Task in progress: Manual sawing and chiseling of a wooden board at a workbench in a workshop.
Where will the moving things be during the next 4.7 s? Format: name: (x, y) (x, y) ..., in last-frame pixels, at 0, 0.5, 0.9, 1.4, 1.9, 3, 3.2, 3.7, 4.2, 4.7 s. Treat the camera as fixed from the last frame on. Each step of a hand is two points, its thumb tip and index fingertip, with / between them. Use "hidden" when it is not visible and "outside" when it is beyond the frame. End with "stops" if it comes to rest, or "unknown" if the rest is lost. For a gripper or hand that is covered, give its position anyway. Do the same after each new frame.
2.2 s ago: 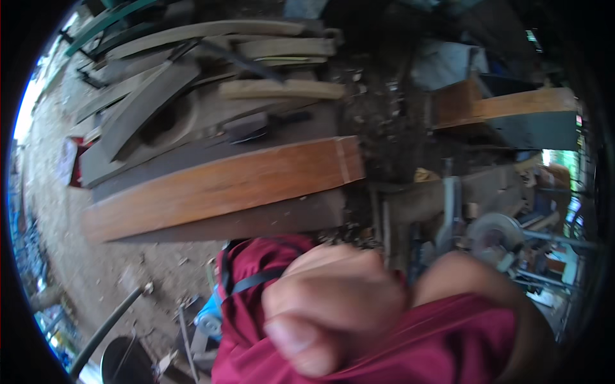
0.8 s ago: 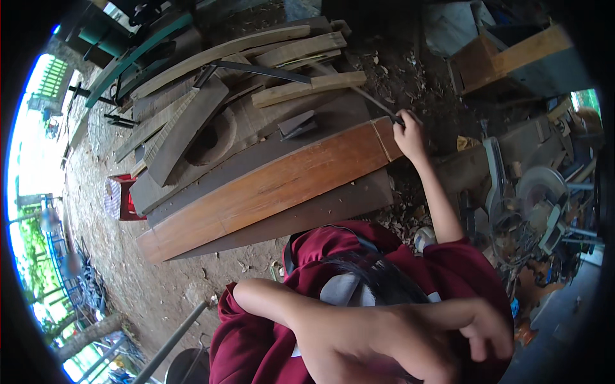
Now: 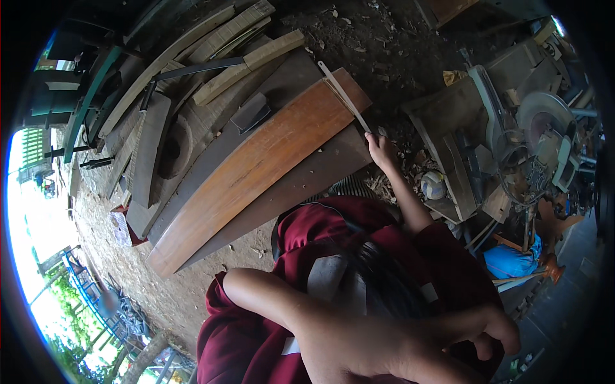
hand saw blade with black handle: (346, 99) (343, 98) (342, 99) (342, 103) (340, 101) (359, 102) stops
left hand: outside (452, 359)/outside (316, 109)/(314, 101) (299, 99)/(279, 95) (302, 100)/(291, 100) (323, 101)/(314, 98) (324, 102)/(314, 98) (324, 103)/(312, 98) (322, 101)/(312, 101) (319, 99)/(307, 99)
right hand: (368, 133)/(371, 141) (365, 132)/(369, 140) (363, 134)/(366, 141) (362, 145)/(367, 153) (366, 145)/(371, 152) (380, 137)/(386, 144) (379, 137)/(385, 144) (378, 136)/(384, 144) (378, 141)/(382, 147) (376, 141)/(377, 144)

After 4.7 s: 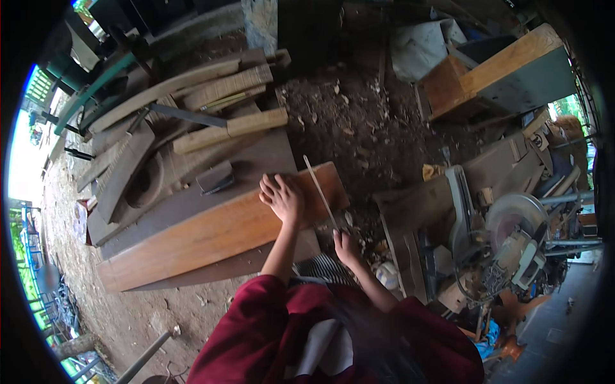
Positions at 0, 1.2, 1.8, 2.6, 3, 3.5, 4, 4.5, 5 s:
hand saw blade with black handle: (322, 194) (327, 191) (325, 190) (327, 189) (326, 190) (326, 190) (329, 195) (333, 202) (331, 197)

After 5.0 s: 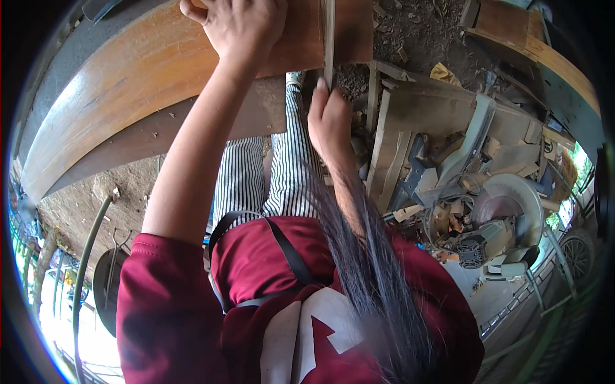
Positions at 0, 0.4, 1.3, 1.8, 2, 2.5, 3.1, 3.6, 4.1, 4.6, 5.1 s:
hand saw blade with black handle: (330, 35) (330, 37) (335, 50) (321, 45) (328, 50) (324, 33) (323, 64) (321, 45) (333, 41) stops
right hand: (316, 89)/(316, 107) (317, 94)/(316, 111) (320, 100)/(319, 117) (317, 92)/(317, 111) (318, 103)/(319, 121) (316, 95)/(315, 112) (318, 120)/(318, 132) (313, 103)/(314, 123) (315, 98)/(313, 104) (312, 95)/(308, 98) (307, 84)/(306, 89)

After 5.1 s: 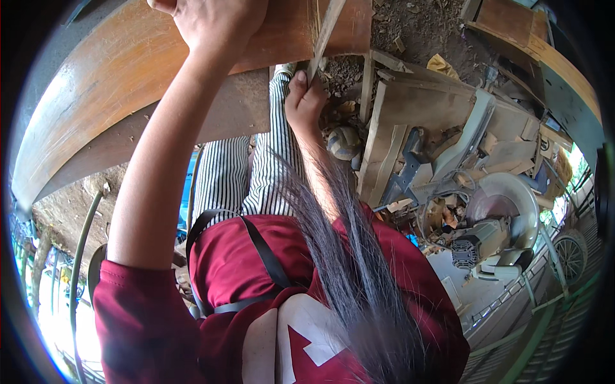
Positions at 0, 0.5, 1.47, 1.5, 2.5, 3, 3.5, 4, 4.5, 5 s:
hand saw blade with black handle: (327, 31) (328, 31) (332, 35) (327, 43) (304, 36) (314, 10) (312, 13) (323, 14) (350, 13) (325, 49)
right hand: (295, 76)/(293, 82) (296, 76)/(293, 83) (296, 73)/(292, 72) (297, 78)/(293, 79) (293, 66)/(289, 68) (297, 77)/(293, 85) (301, 80)/(299, 98) (295, 77)/(293, 86) (292, 64)/(290, 72) (293, 89)/(292, 90)

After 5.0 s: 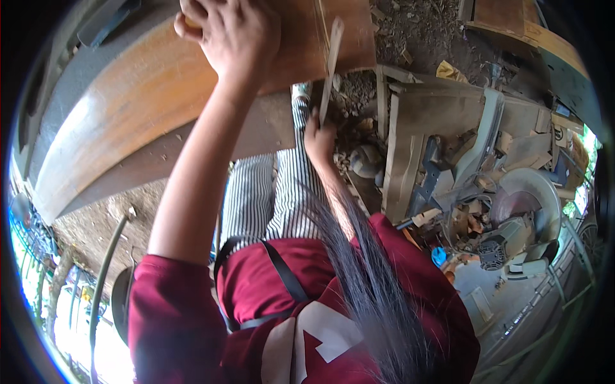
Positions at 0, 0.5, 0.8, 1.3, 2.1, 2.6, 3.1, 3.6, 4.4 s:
hand saw blade with black handle: (331, 69) (285, 69) (262, 33) (225, 69) (276, 96) (254, 69) (242, 61) (213, 30) (298, 96)
left hand: outside (224, 7)/(206, 2) (221, 6)/(205, 0) (210, 14)/(194, 8) (215, 5)/(193, 3) (217, 10)/(197, 7) (211, 9)/(188, 8) (213, 3)/(187, 2) outside
right hand: (307, 110)/(307, 111) (292, 104)/(293, 104) (292, 103)/(295, 106) (276, 88)/(279, 85) (293, 116)/(296, 113) (281, 92)/(281, 95) (280, 88)/(278, 88) (274, 80)/(274, 83) (316, 164)/(319, 167)

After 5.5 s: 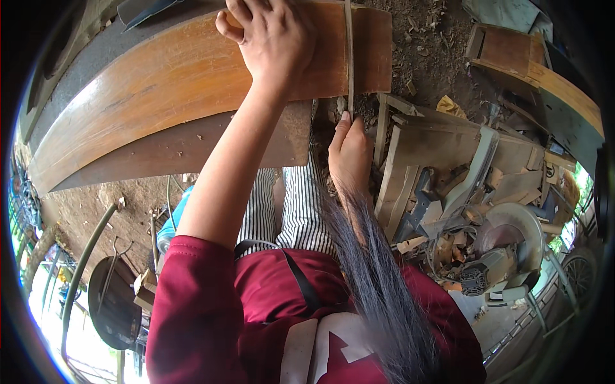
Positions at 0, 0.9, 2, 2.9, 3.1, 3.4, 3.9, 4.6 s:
hand saw blade with black handle: (350, 58) (357, 60) (361, 41) (353, 17) (357, 3) outside (362, 18) (417, 88)
left hand: (288, 1)/outside (293, 4)/outside (296, 5)/outside (296, 6)/(281, 0) (302, 4)/outside (305, 3)/outside (295, 1)/outside outside
right hand: (343, 114)/(342, 132) (349, 116)/(347, 134) (366, 95)/(365, 119) (354, 45)/(352, 70) (356, 26)/(355, 45) (358, 20)/(359, 44) (364, 28)/(366, 44) (375, 38)/(382, 57)

